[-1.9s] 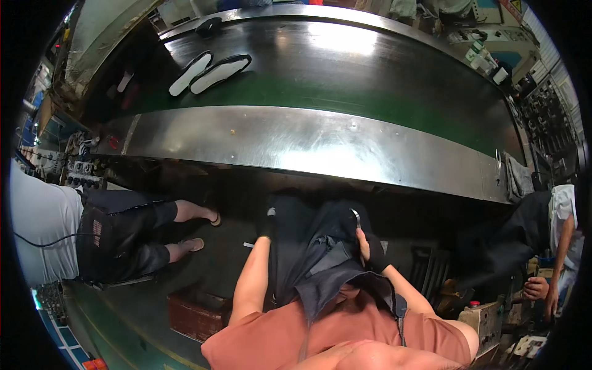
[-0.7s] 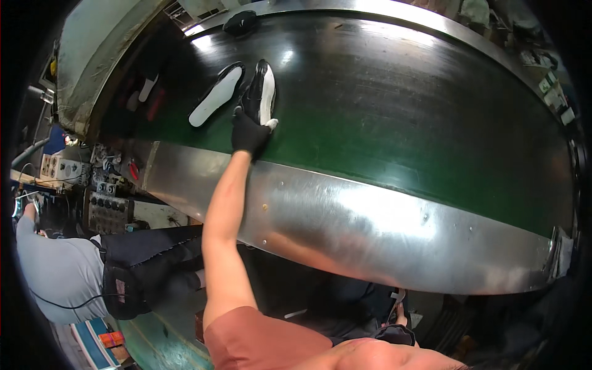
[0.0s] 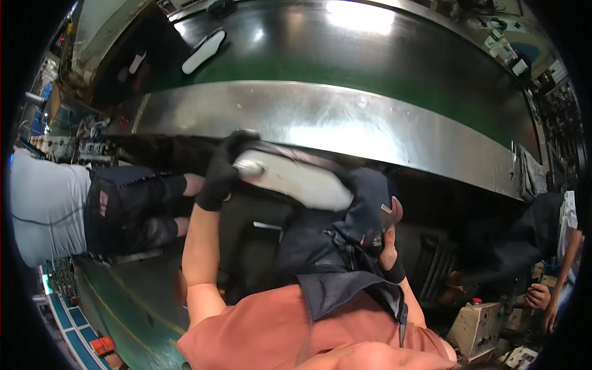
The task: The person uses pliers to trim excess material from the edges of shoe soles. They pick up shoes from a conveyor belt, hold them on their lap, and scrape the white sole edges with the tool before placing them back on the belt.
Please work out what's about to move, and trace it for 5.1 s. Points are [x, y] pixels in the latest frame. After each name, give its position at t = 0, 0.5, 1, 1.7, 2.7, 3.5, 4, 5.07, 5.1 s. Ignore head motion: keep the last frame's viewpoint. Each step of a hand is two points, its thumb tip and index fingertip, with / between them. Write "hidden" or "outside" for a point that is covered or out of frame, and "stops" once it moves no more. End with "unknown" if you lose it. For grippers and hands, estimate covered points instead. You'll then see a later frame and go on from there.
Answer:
black shoe with white sole: [296, 178] [332, 221] [336, 207] [338, 197] [334, 195] [334, 200] [328, 225] [338, 205] [341, 204]
metal pliers: [391, 216] [355, 232] [350, 213] [350, 205] [346, 209] [345, 211] [352, 294] [373, 225] [371, 218]
left hand: [262, 167]/[257, 136] [337, 198]/[337, 187] [331, 177]/[348, 180] [329, 165]/[345, 172] [333, 168]/[343, 174] [337, 183]/[343, 176] [296, 222]/[338, 220] [316, 197]/[332, 195] [321, 196]/[332, 191]
right hand: [394, 227]/[366, 241] [356, 249]/[347, 256] [357, 217]/[338, 232] [365, 217]/[349, 234] [347, 219]/[346, 235] [343, 224]/[340, 238] [341, 290]/[339, 274] [368, 241]/[358, 254] [373, 232]/[360, 250]

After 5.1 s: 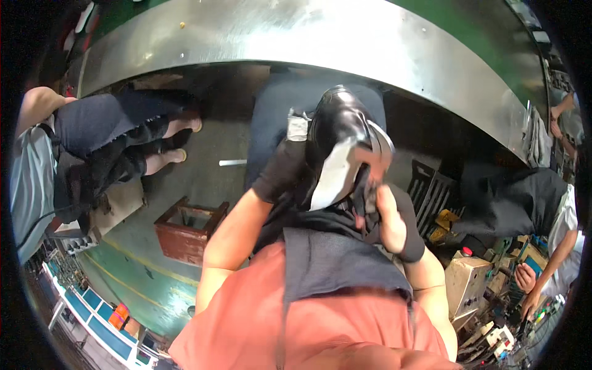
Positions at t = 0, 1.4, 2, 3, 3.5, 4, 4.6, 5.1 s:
black shoe with white sole: [337, 146] [341, 136] [335, 134] [336, 138] [336, 136] [336, 138] [268, 198] [336, 137]
metal pliers: [376, 165] [351, 152] [361, 150] [360, 163] [329, 188] [329, 196] [398, 172] [355, 171]
left hand: [306, 129]/[321, 120] [340, 167]/[310, 135] [330, 136]/[306, 109] [326, 169]/[309, 153] [329, 193]/[307, 162] [330, 197]/[303, 161] [256, 226]/[226, 176] [323, 171]/[303, 141]
right hand: [379, 186]/[360, 205] [361, 167]/[378, 165] [373, 163]/[388, 169] [373, 177]/[385, 182] [343, 202]/[356, 187] [343, 208]/[358, 196] [401, 191]/[399, 203] [368, 184]/[377, 185]

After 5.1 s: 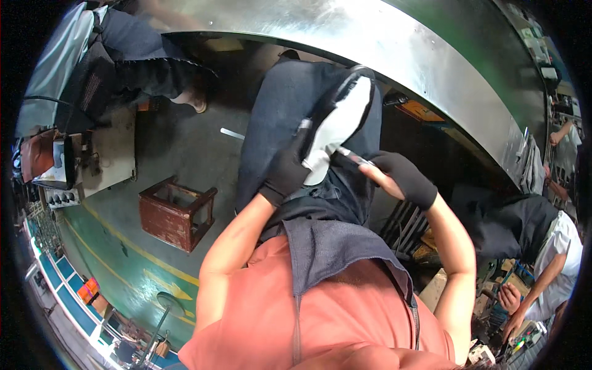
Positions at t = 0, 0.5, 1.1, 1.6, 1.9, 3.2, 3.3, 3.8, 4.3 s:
black shoe with white sole: [339, 123] [327, 115] [320, 115] [337, 122] [340, 120] [337, 123] [336, 123] [343, 61] outside
metal pliers: [352, 157] [333, 154] [314, 158] [335, 142] [356, 147] [321, 169] [322, 171] [352, 164] [354, 164]
left hand: [321, 155]/[306, 123] [310, 147]/[296, 121] [292, 114]/[309, 106] [310, 126]/[315, 119] [328, 127]/[321, 104] [326, 161]/[313, 109] [324, 162]/[310, 110] [351, 57]/[345, 28] [298, 110]/[304, 98]
right hand: [364, 169]/[373, 175] [343, 160]/[359, 161] [326, 169]/[339, 165] [346, 155]/[351, 165] [373, 165]/[388, 162] [335, 181]/[354, 167] [335, 181]/[352, 174] [354, 176]/[345, 192] [356, 176]/[344, 195]

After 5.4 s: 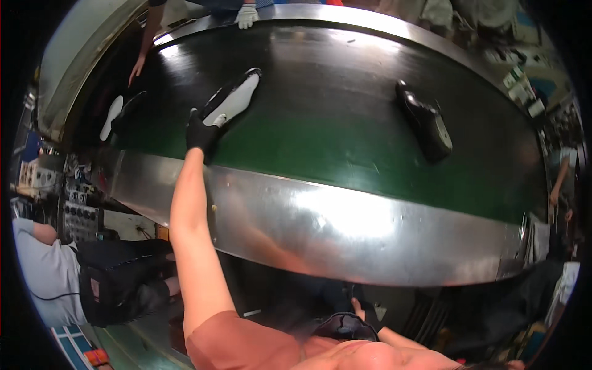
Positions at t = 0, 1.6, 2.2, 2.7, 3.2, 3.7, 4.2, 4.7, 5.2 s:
black shoe with white sole: [230, 99] outside outside outside outside [321, 358] [324, 349] [330, 339] [326, 348]
metal pliers: [350, 291] [341, 327] [342, 328] [331, 325] outside [346, 328] [360, 313] [350, 329] [340, 324]
left hand: [222, 116]/[201, 109] [325, 298]/[345, 301] [340, 332]/[349, 323] [333, 345]/[345, 327] [316, 357]/[328, 329] [316, 315]/[310, 296] [329, 334]/[308, 311] [328, 336]/[313, 315] [318, 316]/[310, 296]
right hand: [354, 299]/[353, 302] [349, 338]/[335, 332] [344, 340]/[333, 338] [320, 341]/[318, 337] outside/[322, 365] [352, 336]/[339, 345] [360, 326]/[370, 326] [356, 342]/[365, 340] [349, 334]/[357, 329]

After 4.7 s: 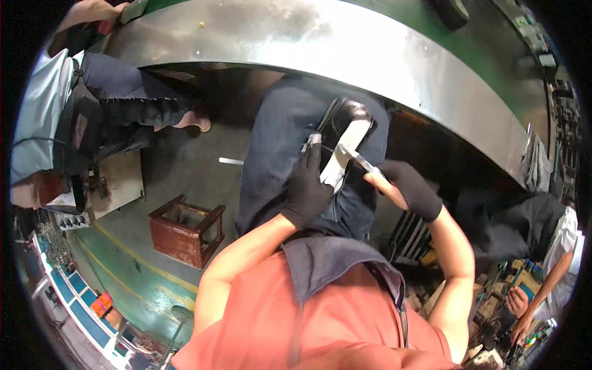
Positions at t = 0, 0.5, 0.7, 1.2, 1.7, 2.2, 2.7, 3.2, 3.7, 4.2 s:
black shoe with white sole: [343, 142] [333, 148] [329, 148] [329, 152] [337, 145] [278, 189] [335, 142] [325, 132] [321, 131] [335, 143]
metal pliers: [361, 161] [348, 157] [356, 147] [341, 188] [322, 201] [376, 188] [355, 185] [330, 168] [364, 197] [342, 165]
left hand: [332, 176]/[314, 140] [321, 140]/[311, 118] [329, 138]/[311, 120] [295, 184]/[296, 172] [322, 193]/[314, 174] [250, 215]/[242, 174] [313, 168]/[305, 144] [309, 172]/[304, 148] [308, 154]/[291, 126] [312, 136]/[314, 130]
right hand: [370, 177]/[378, 183] [359, 169]/[367, 170] [371, 161]/[391, 159] [348, 199]/[352, 203] [332, 210]/[341, 204] [377, 204]/[381, 209] [365, 203]/[371, 210] [341, 179]/[356, 168] [331, 223]/[338, 215] [354, 181]/[368, 187]

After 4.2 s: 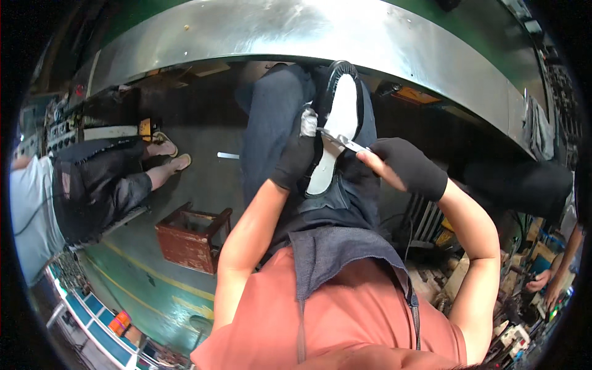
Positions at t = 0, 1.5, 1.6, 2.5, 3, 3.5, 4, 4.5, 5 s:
black shoe with white sole: [336, 126] [332, 123] [330, 124] [330, 129] outside stops
metal pliers: [346, 142] [319, 170] [331, 159] [370, 149] [364, 148] [356, 150] [357, 147] [367, 143] [373, 149]
left hand: [312, 117]/[314, 113] [305, 124]/[314, 108] [306, 120]/[313, 108] [339, 147]/[316, 101] [398, 29]/[401, 20] [253, 92]/[246, 87] [218, 99]/[219, 100] [306, 101]/[277, 80] [309, 97]/[284, 75]
right hand: [360, 157]/[375, 163] [334, 202]/[350, 186] [343, 189]/[359, 177] [371, 160]/[360, 176] [370, 163]/[355, 182] [366, 159]/[352, 176] [365, 157]/[349, 173] [374, 155]/[354, 166] [381, 161]/[356, 169]

